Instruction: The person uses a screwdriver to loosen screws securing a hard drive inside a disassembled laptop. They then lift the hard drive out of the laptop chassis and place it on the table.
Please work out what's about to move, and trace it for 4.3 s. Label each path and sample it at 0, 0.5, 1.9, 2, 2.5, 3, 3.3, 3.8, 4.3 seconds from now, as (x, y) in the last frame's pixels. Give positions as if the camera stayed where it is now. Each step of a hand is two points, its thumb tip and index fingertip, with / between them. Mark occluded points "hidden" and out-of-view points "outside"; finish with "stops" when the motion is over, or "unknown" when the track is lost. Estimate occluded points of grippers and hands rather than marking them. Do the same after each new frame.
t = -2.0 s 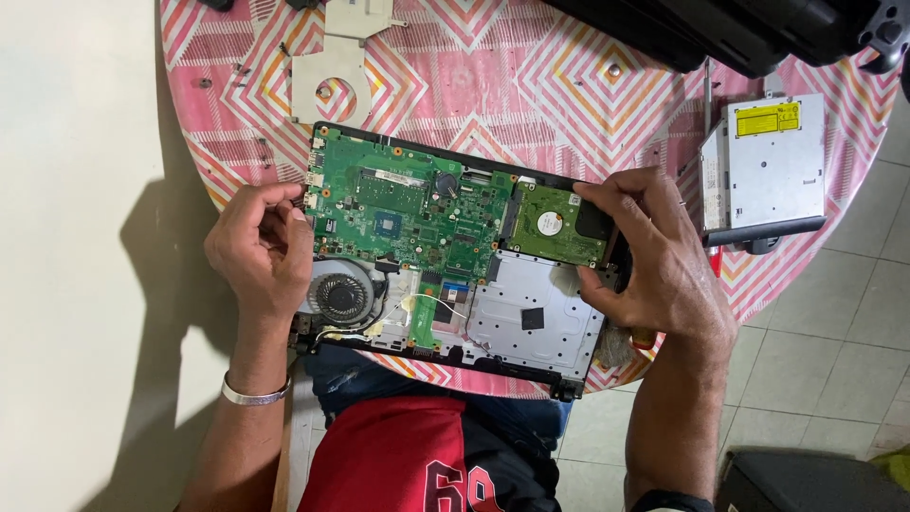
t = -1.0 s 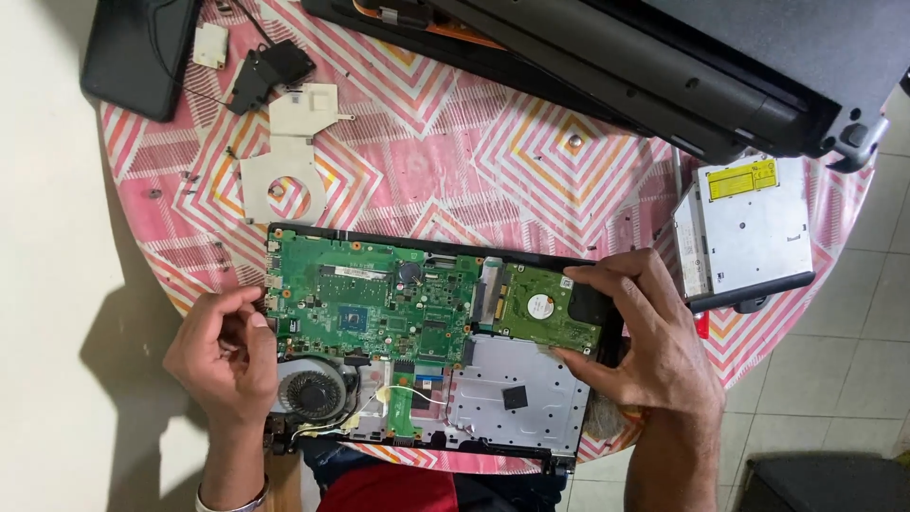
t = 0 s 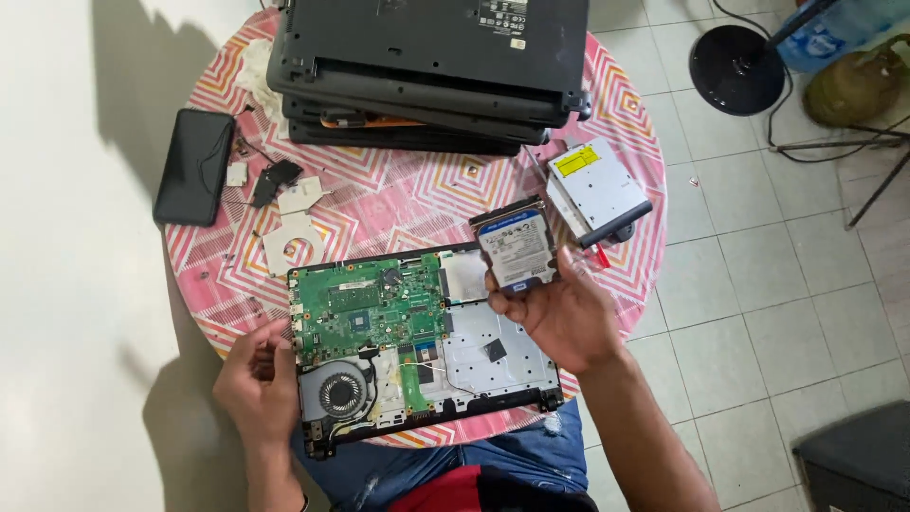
laptop hard drive: (516, 247) (451, 344) (423, 355) (416, 364) (401, 391) (435, 414) (434, 412) (422, 395) (440, 404)
black-handled paintbrush: (555, 325) (555, 325) (555, 325) (560, 317) (589, 322) (553, 403) (548, 391) (583, 413) (564, 417)
left hand: (280, 341)/(280, 324) (445, 380)/(450, 366) (407, 380)/(399, 335) (395, 379)/(390, 336) (392, 397)/(395, 344) (392, 399)/(446, 352) (404, 417)/(438, 346) (429, 396)/(439, 354) (457, 403)/(454, 359)
right hand: (562, 250)/(501, 248) (494, 335)/(439, 350) (560, 338)/(574, 323) (563, 337)/(576, 325) (592, 352)/(595, 293) (519, 351)/(544, 372) (506, 339)/(517, 332) (515, 386)/(517, 372) (495, 391)/(499, 374)

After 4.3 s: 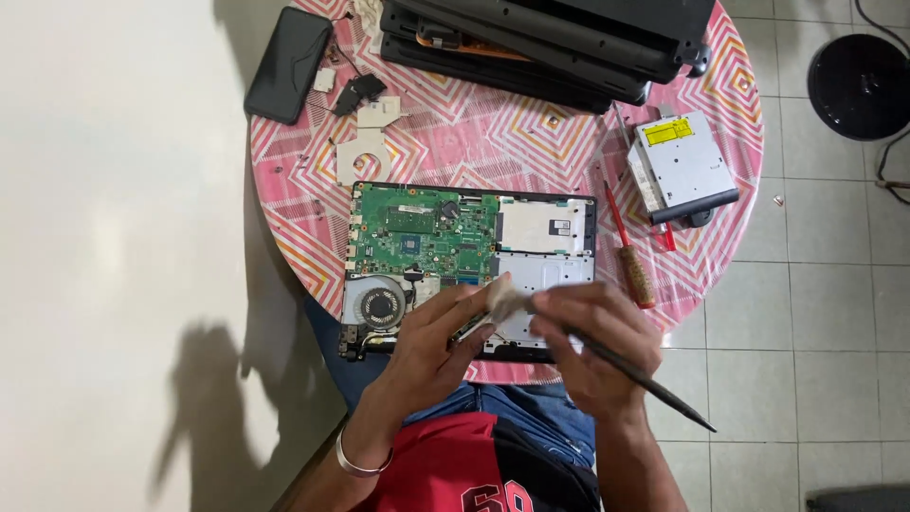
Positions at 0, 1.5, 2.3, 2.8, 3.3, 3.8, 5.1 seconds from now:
laptop hard drive: (473, 323) (435, 311) (466, 321) (423, 285) (450, 328) (465, 347) (695, 199)
black-handled paintbrush: (600, 353) (544, 416) (564, 404) (506, 418) (536, 407) (548, 393) (765, 232)
left hand: (489, 327)/(496, 284) (398, 281)/(454, 250) (454, 297)/(473, 277) (417, 286)/(397, 262) (453, 311)/(463, 279) (426, 295)/(492, 301) (322, 263)/(326, 250)
right hand: (531, 321)/(540, 304) (485, 441)/(459, 421) (495, 405)/(482, 389) (461, 390)/(447, 382) (481, 381)/(472, 366) (484, 372)/(475, 355) (721, 220)/(715, 215)

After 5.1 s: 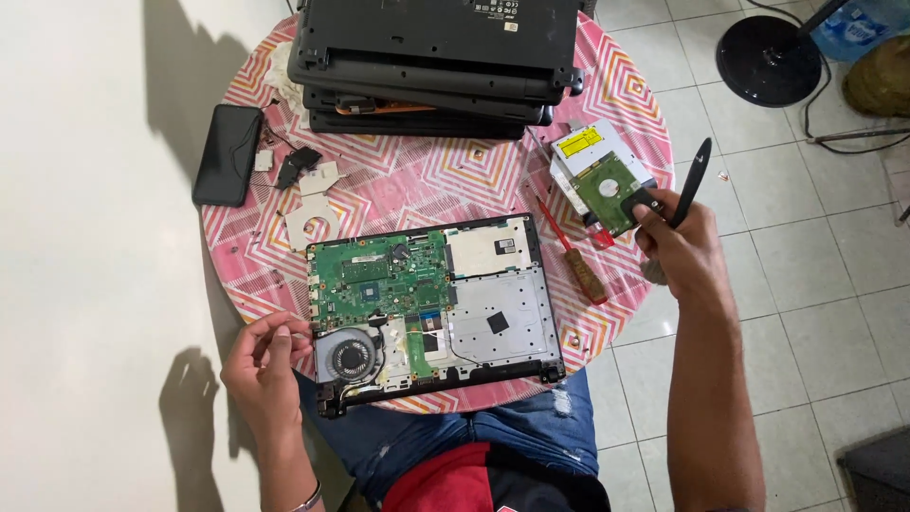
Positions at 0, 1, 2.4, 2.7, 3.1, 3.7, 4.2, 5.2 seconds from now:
laptop hard drive: (614, 195) (606, 174) stops
black-handled paintbrush: (680, 210) (702, 234) (549, 224) (574, 214) (612, 248) (535, 237) (556, 243) (554, 246)
left hand: (284, 327)/(286, 314) (304, 314)/(309, 307) (324, 291)/(307, 309) (325, 292)/(308, 311) (324, 295)/(305, 311) (289, 293)/(294, 312) stops
right hand: (638, 209)/(634, 205) (701, 216)/(672, 218) (515, 229)/(511, 228) (545, 212)/(550, 220) (588, 239)/(580, 252) (516, 225)/(508, 220) (532, 231)/(524, 230) (537, 241)/(530, 243)

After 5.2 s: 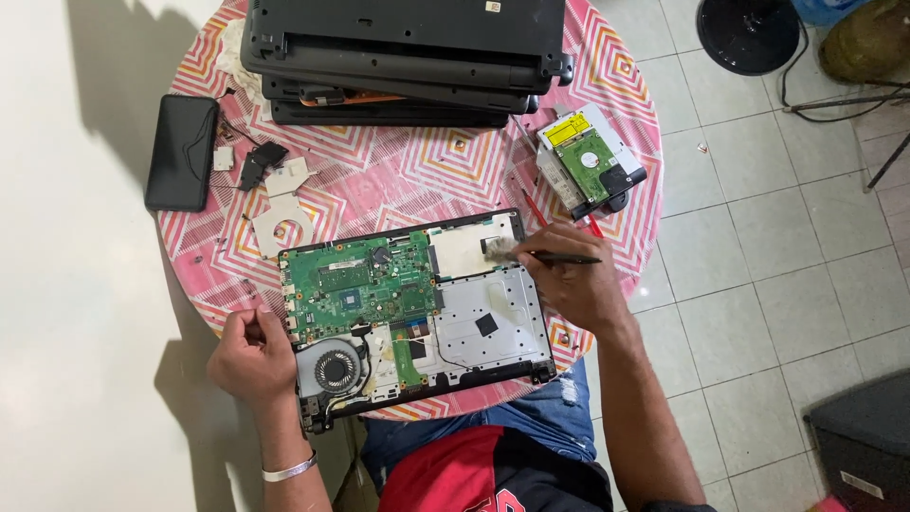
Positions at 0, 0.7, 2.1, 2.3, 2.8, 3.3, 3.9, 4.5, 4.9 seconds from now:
black-handled paintbrush: (540, 255) (552, 239) (550, 260) (554, 271) (523, 270) (523, 265) (530, 263) (592, 298) (582, 280)
red screwdriver with amber handle: (535, 209) (535, 209) (535, 209) (535, 209) hidden hidden hidden (539, 264) (538, 260)
left hand: (258, 306)/(267, 325) (256, 308)/(265, 327) (257, 309)/(267, 326) (256, 308)/(266, 326) (259, 307)/(267, 322) (258, 308)/(266, 325) (259, 309)/(265, 322) (260, 310)/(267, 324) (280, 300)/(282, 290)
right hand: (522, 249)/(516, 251) (527, 232)/(518, 233) (520, 257)/(505, 251) (532, 237)/(505, 228) (488, 258)/(498, 216) (491, 257)/(491, 218) (497, 246)/(495, 218) (573, 276)/(556, 265) (566, 261)/(546, 249)

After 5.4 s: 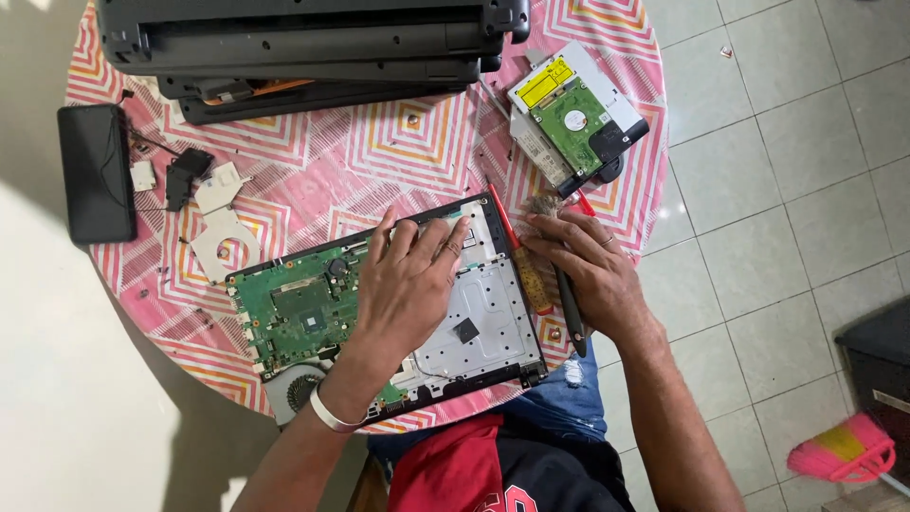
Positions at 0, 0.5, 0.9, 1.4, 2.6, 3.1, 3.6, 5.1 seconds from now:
black-handled paintbrush: (562, 279) (560, 276) (557, 271) (550, 270) (502, 330) (518, 371) (494, 318) (471, 276)
left hand: (451, 256)/(465, 222) (444, 271)/(465, 239) (442, 288)/(452, 264) (337, 274)/(350, 238) unknown
right hand: (548, 255)/(521, 240) (552, 250)/(522, 241) (561, 274)/(541, 246) (586, 261)/(542, 242) (499, 325)/(494, 308) (546, 383)/(539, 363) (547, 314)/(516, 318) (685, 267)/(678, 260)

